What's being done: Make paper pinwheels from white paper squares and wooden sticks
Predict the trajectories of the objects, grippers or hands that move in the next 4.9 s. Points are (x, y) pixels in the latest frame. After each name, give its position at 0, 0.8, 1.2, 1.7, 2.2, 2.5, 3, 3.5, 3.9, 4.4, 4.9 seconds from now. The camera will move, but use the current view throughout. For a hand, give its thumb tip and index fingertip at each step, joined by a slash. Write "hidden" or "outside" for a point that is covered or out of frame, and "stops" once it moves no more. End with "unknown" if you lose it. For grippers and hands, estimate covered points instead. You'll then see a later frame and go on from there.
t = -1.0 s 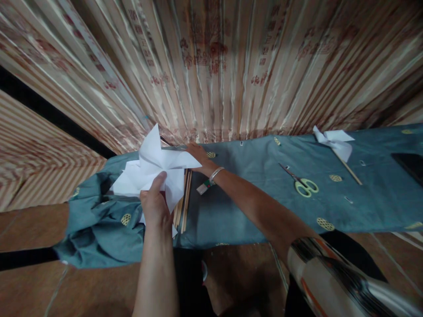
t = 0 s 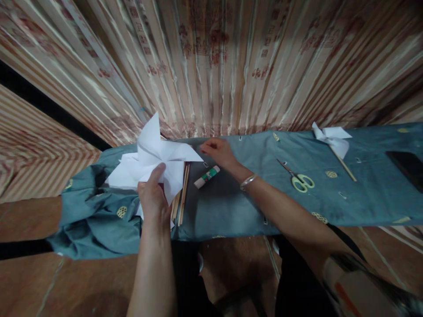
large white paper pinwheel head: (161, 159) (219, 168) (226, 170) (228, 172) (240, 176) (244, 176) (245, 178) (245, 179) stops
left hand: (165, 165)/(160, 160) (222, 168)/(214, 160) (228, 171)/(223, 169) (234, 173)/(228, 168) (245, 177)/(240, 171) (248, 178)/(243, 174) (251, 182)/(247, 179) (252, 183)/(249, 180) stops
right hand: (200, 146)/(201, 152) (262, 184)/(255, 182) (255, 191)/(248, 190) (256, 192)/(250, 193) (258, 187)/(253, 189) (260, 184)/(255, 187) (254, 184)/(254, 186) (254, 183)/(253, 184) (255, 185)/(254, 185) stops

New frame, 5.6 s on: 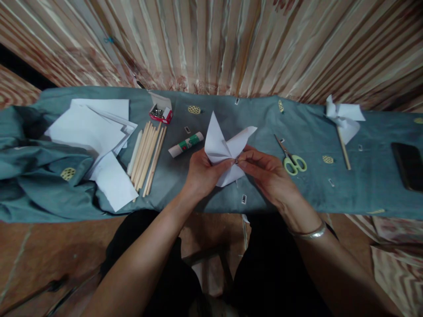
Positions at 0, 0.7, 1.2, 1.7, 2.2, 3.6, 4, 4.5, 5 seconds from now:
large white paper pinwheel head: (229, 156) (229, 154) (228, 153) (232, 156) (236, 158) (231, 163) stops
right hand: (238, 162)/(237, 164) (237, 162)/(237, 165) (239, 160)/(239, 159) (240, 163)/(242, 141) (243, 166)/(241, 158) (235, 165)/(234, 162) stops

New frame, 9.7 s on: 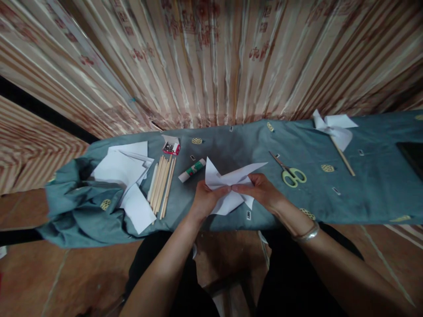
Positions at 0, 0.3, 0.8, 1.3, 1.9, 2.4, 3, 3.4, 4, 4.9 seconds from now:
large white paper pinwheel head: (229, 185) (228, 184) (235, 177) (235, 179) (237, 179) (240, 203) (261, 195) (259, 194) (259, 193) (259, 176)
metal thumbtack: (231, 187) (230, 186) hidden hidden hidden hidden hidden hidden hidden (261, 176)
wooden stick: hidden hidden hidden (168, 186) (171, 181) (229, 188) (243, 197) hidden hidden (232, 212)
left hand: (234, 189)/(229, 184) (233, 187)/(228, 183) (176, 169)/(177, 166) (172, 176)/(171, 175) (173, 171)/(174, 170) (233, 191)/(230, 193) (243, 196)/(241, 199) (244, 199)/(243, 199) (244, 199)/(243, 200) (243, 203)/(238, 209)
right hand: (231, 188)/(230, 184) (229, 188)/(229, 183) (237, 179)/(236, 174) (237, 181)/(237, 175) (239, 182)/(238, 177) (255, 204)/(248, 202) (274, 192)/(270, 191) (272, 193)/(270, 190) (276, 193)/(270, 191) (262, 177)/(260, 175)

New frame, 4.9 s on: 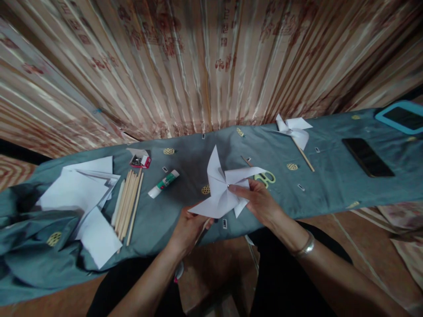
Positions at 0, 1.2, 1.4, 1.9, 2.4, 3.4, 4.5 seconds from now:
large white paper pinwheel head: (227, 186) (220, 178) (222, 171) (220, 167) (209, 156) (212, 155) (215, 155)
metal thumbtack: (228, 186) (222, 179) (224, 172) (221, 167) (210, 155) (212, 154) (215, 154)
wooden stick: (204, 227) (203, 222) (207, 208) (204, 202) (199, 188) (203, 191) (204, 192)
left hand: (214, 215)/(210, 223) (215, 204)/(213, 211) (217, 204)/(214, 200) (211, 202)/(208, 198) (201, 193)/(200, 189) (208, 194)/(205, 187) (208, 194)/(204, 188)
right hand: (228, 187)/(228, 184) (222, 179)/(223, 176) (224, 171)/(225, 169) (221, 168)/(222, 165) (226, 162)/(228, 168) (217, 173)/(217, 179) (245, 159)/(245, 156)

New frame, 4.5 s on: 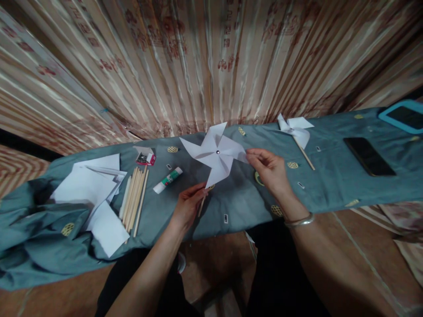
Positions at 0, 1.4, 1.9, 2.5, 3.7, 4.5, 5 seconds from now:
right hand: (246, 156)/(246, 154) (210, 183)/(213, 186) (225, 171)/(229, 181) (241, 155)/(241, 158) (223, 174)/(225, 179) (214, 180)/(214, 184) (208, 181)/(210, 186)

